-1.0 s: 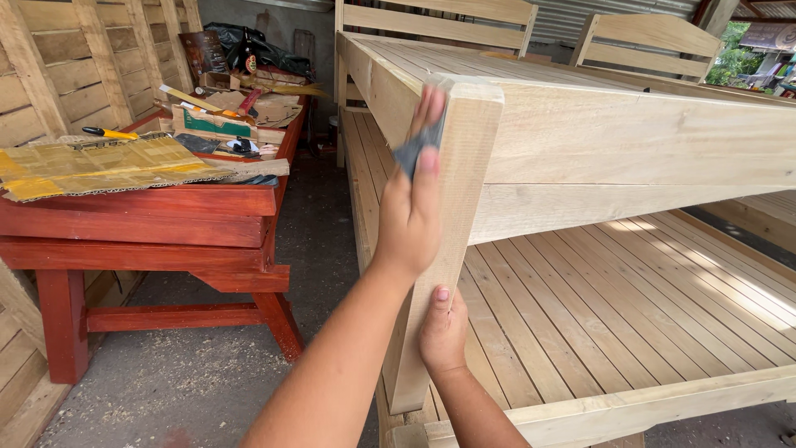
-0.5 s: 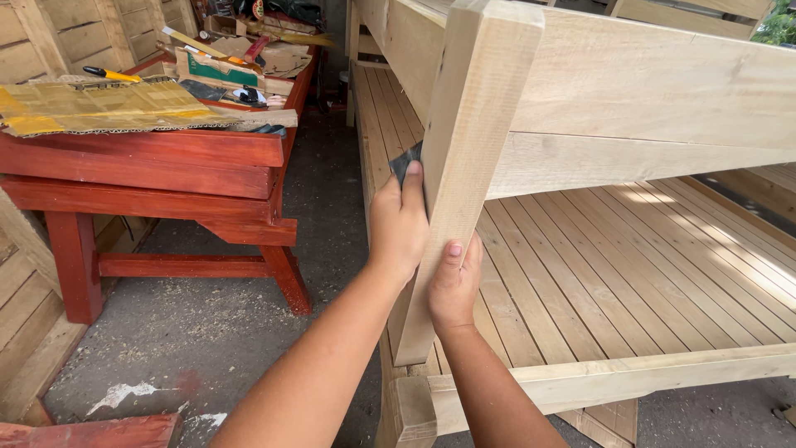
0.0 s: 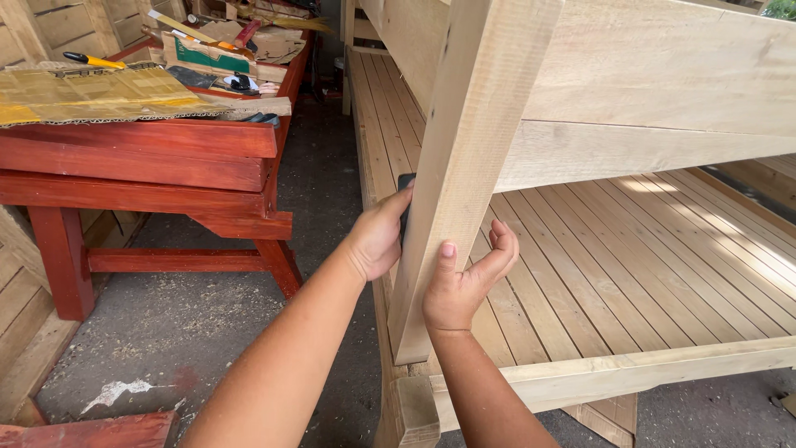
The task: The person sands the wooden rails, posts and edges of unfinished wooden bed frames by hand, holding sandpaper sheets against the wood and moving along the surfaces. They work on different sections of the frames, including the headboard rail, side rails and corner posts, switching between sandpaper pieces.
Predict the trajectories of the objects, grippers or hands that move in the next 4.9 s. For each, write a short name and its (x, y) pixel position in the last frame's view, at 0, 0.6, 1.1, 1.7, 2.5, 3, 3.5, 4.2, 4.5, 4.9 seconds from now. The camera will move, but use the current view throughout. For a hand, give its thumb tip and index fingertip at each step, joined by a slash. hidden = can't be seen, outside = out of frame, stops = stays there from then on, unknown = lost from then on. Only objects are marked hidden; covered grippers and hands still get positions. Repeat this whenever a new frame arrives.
dark gray sandpaper sheet: (405, 190) (384, 282) (382, 286) (392, 220) (391, 326) (387, 298) (386, 301) (377, 262) (372, 242) (364, 212)
left hand: (419, 174)/(450, 185) (409, 250)/(422, 260) (409, 252)/(425, 270) (396, 230)/(420, 243) (387, 289)/(403, 309) (384, 273)/(396, 291) (384, 282)/(393, 300) (446, 173)/(470, 189) (418, 267)/(433, 275) (326, 173)/(353, 184)
right hand: (446, 234)/(502, 215) (447, 230)/(509, 215) (446, 227)/(508, 212) (449, 231)/(504, 216) (449, 231)/(501, 215) (454, 232)/(445, 214) (452, 228)/(443, 213) (446, 237)/(482, 223) (447, 238)/(493, 220) (448, 238)/(504, 225)

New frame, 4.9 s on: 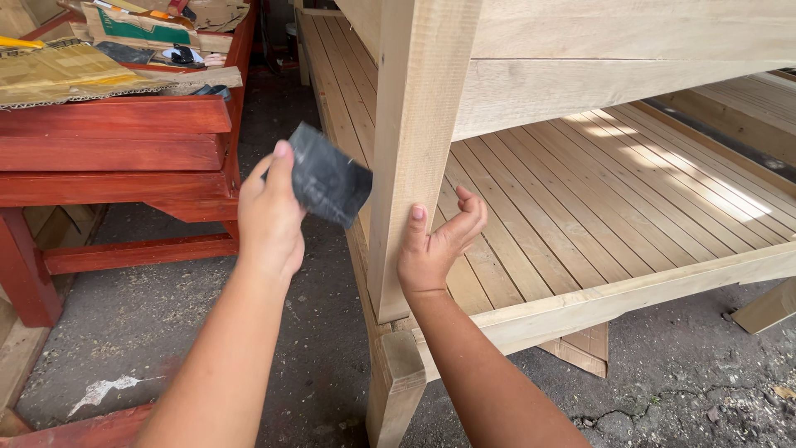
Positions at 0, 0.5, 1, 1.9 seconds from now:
dark gray sandpaper sheet: (327, 175) (432, 272) (417, 227) (409, 238)
left hand: (281, 138)/(312, 148) (340, 225)/(349, 209) (425, 185)/(352, 146) (391, 209)/(350, 157)
right hand: (414, 192)/(468, 175) (445, 292)/(442, 278) (399, 199)/(370, 208) (389, 206)/(372, 213)

